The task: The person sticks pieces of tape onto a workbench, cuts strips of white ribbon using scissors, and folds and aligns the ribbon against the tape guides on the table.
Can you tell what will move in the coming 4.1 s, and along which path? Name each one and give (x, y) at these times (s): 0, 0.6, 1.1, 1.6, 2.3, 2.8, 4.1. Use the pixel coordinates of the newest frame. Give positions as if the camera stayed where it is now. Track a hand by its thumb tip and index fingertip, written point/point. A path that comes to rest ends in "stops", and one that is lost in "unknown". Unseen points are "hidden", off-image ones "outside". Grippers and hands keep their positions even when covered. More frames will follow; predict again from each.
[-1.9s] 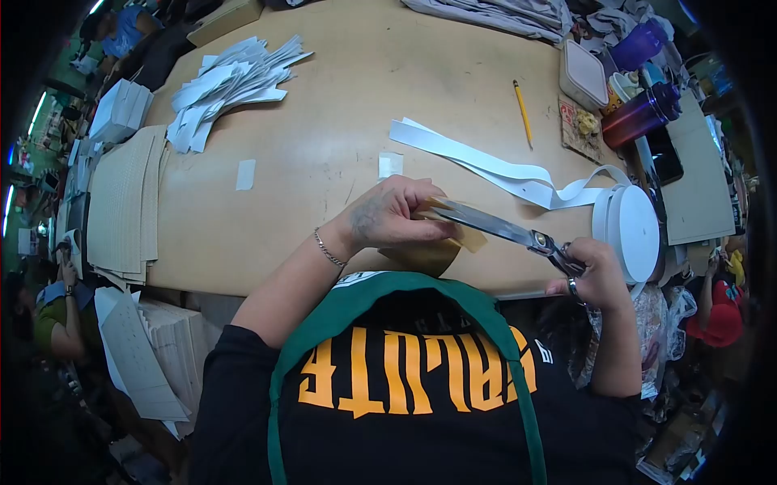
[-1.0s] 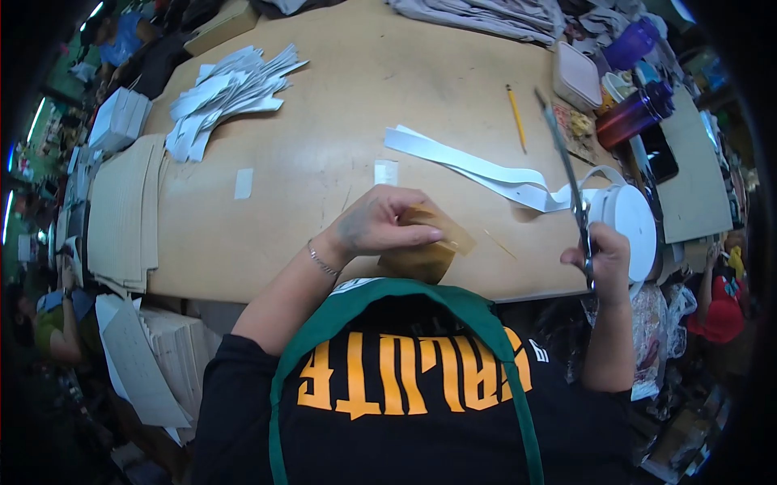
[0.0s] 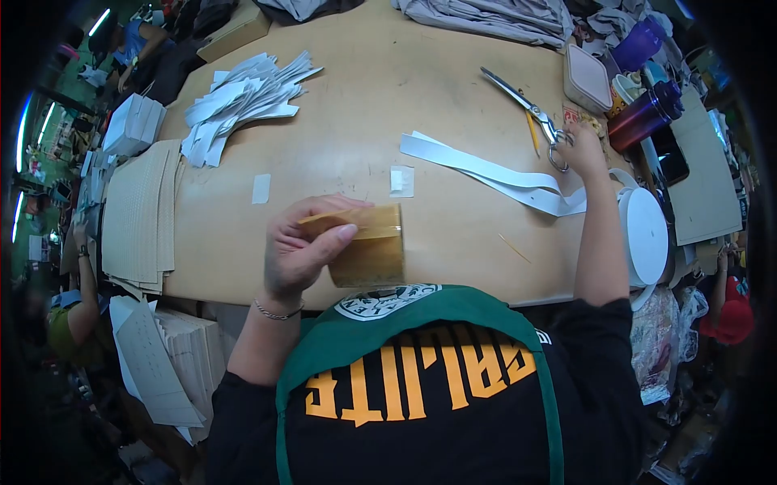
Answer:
brown packing tape roll: (367, 247) (435, 218) (437, 228) (413, 241) (461, 229) (456, 222) (465, 171)
large metal scissors: (532, 110) (489, 97) stops
left hand: (349, 233)/(355, 219) (432, 203)/(435, 190) (425, 220)/(428, 208) (395, 237)/(398, 231) (411, 256)/(408, 206) (409, 236)/(392, 185) (330, 110)/(336, 116)
right hand: (558, 141)/(560, 131) (452, 199)/(446, 193) (446, 213)/(443, 207) (425, 267)/(441, 208) (452, 207)/(447, 189) (447, 188)/(448, 179) (483, 168)/(491, 136)

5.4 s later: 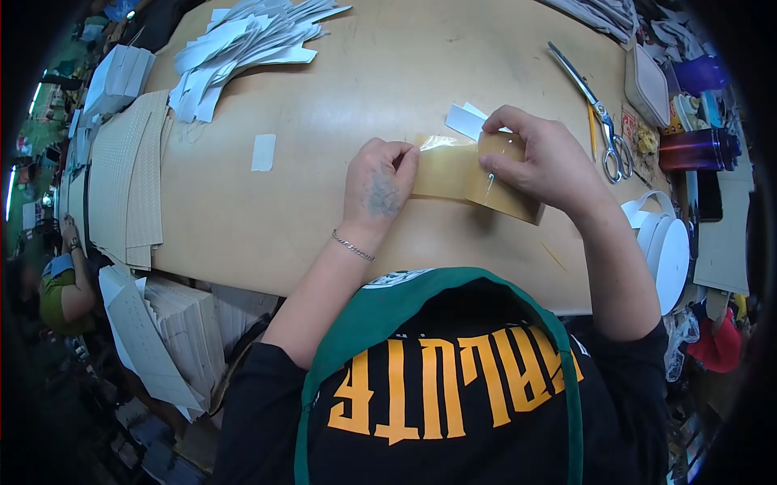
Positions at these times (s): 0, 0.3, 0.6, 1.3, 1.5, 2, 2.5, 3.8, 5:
brown packing tape roll: (505, 179) (504, 177) (501, 178) (501, 176) (500, 176) (498, 175) (493, 173) (487, 164) (481, 161)
left hand: (414, 150)/(406, 148) (417, 152)/(409, 150) (418, 153)/(409, 150) (417, 154)/(398, 140) (408, 158)/(392, 150) (433, 189)/(428, 139) (458, 212)/(447, 153) (457, 225)/(457, 163) (421, 158)/(417, 113)
right hand: (491, 157)/(496, 132) (492, 155)/(492, 131) (485, 155)/(491, 129) (491, 152)/(490, 129) (483, 152)/(488, 128) (489, 152)/(488, 128) (480, 149)/(483, 126) (466, 175)/(479, 126) (465, 168)/(476, 129)

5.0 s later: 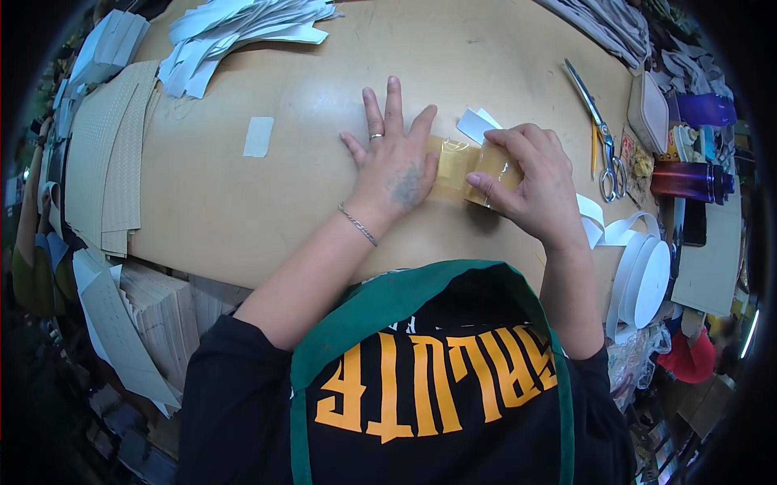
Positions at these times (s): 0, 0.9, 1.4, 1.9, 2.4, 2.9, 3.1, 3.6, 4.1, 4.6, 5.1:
brown packing tape roll: (495, 172) (495, 176) (495, 174) (498, 175) (494, 174) (503, 182) (508, 186) (512, 182) (507, 180) (517, 184) (526, 187)
left hand: (429, 159)/(430, 112) (428, 150)/(423, 84) (439, 194)/(432, 130) (426, 258)/(417, 197) (432, 221)/(421, 168) (410, 165)/(407, 120) (488, 201)/(519, 126) (456, 168)/(466, 153) (448, 201)/(471, 162) (482, 214)/(526, 122) (487, 210)/(528, 145)
right hand: (478, 178)/(495, 139) (477, 175)/(496, 137) (478, 175)/(497, 138) (481, 174)/(497, 138) (476, 177)/(493, 138) (485, 164)/(503, 118) (515, 151)/(522, 107) (522, 225)/(530, 154) (527, 220)/(519, 151) (509, 213)/(528, 142) (607, 184)/(614, 182)

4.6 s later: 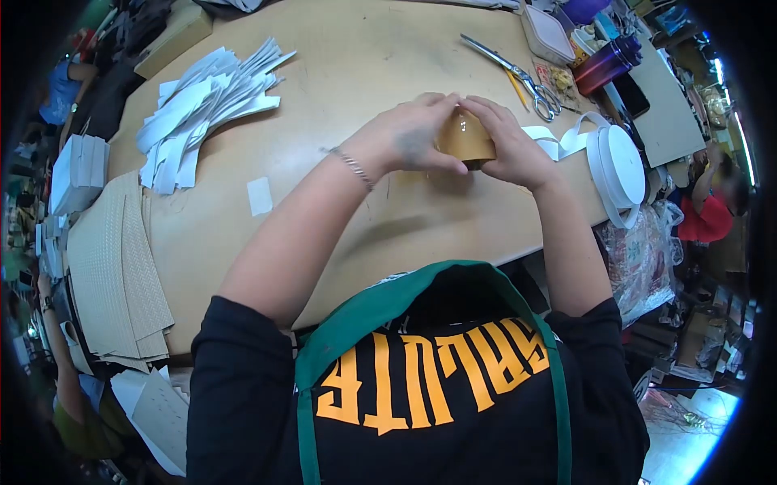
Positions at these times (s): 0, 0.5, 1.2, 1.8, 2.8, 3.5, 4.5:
brown packing tape roll: (469, 136) (476, 135) (474, 134) (475, 136) (436, 136) (455, 130) (469, 137)
large metal scissors: (517, 75) (515, 72) (598, 141) (458, 254) (467, 253) (583, 169) (488, 93)
left hand: (456, 168)/(451, 91) (458, 165)/(461, 107) (468, 168)/(446, 113) (471, 166)/(452, 108) (431, 175)/(406, 121) (448, 160)/(431, 104) (429, 188)/(427, 157)
right hand: (476, 161)/(460, 104) (541, 109)/(546, 104) (584, 136)/(591, 149) (470, 318)/(476, 324) (476, 313)/(485, 320) (582, 219)/(603, 223) (492, 140)/(489, 98)

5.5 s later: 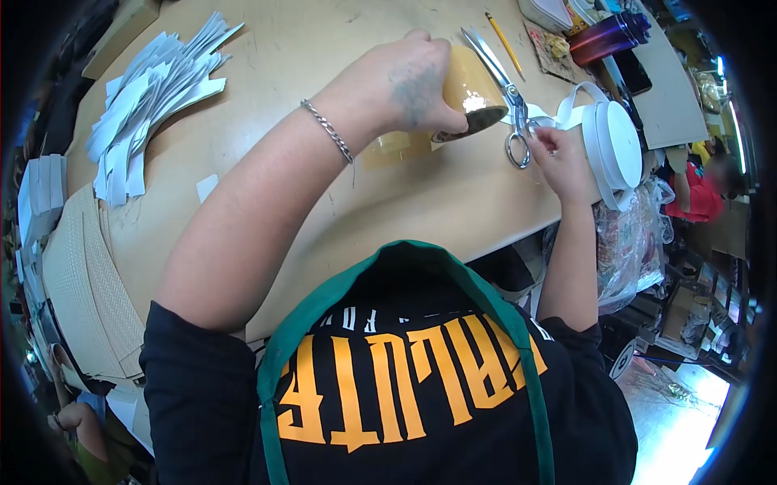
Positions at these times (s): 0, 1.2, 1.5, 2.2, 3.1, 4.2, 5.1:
brown packing tape roll: (469, 95) (469, 104) (478, 108) (486, 110) (494, 13) (404, 14) (410, 59)
large metal scissors: (510, 95) (536, 242) (475, 247) (453, 203) (559, 168) (482, 35) (482, 35)
left hand: (452, 124)/(438, 53) (461, 121)/(438, 71) (465, 128)/(437, 94) (474, 123)/(449, 95) outside (273, 53)/(374, 44) (299, 81)/(414, 83)
right hand: (524, 142)/(534, 124) (527, 288)/(542, 287) (476, 294)/(497, 298) (453, 248)/(477, 266) (542, 224)/(560, 231) (490, 37)/(506, 29) (564, 59)/(532, 30)

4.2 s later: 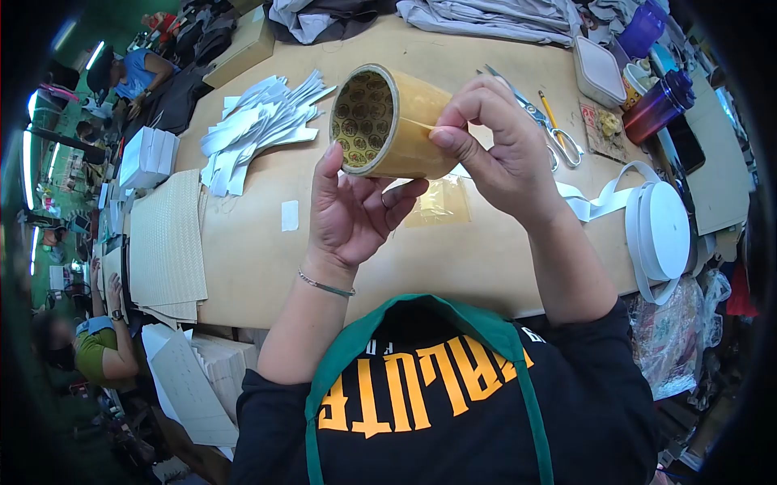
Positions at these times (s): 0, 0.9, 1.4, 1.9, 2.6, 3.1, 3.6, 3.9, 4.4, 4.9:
brown packing tape roll: (391, 124) (414, 149) (424, 162) hidden (729, 334) (737, 288) hidden hidden hidden hidden
left hand: (320, 143)/(392, 137) (337, 161)/(423, 166) (365, 166)/(433, 175) (450, 208)/(453, 197) (494, 281)/(501, 223) (496, 268)/(489, 212) (472, 279)/(481, 240) (463, 242)/(439, 198) (447, 227)/(436, 185) (428, 222)/(413, 177)
right hand: (430, 140)/(449, 130) (499, 146)/(494, 121) (466, 158)/(475, 120) unknown

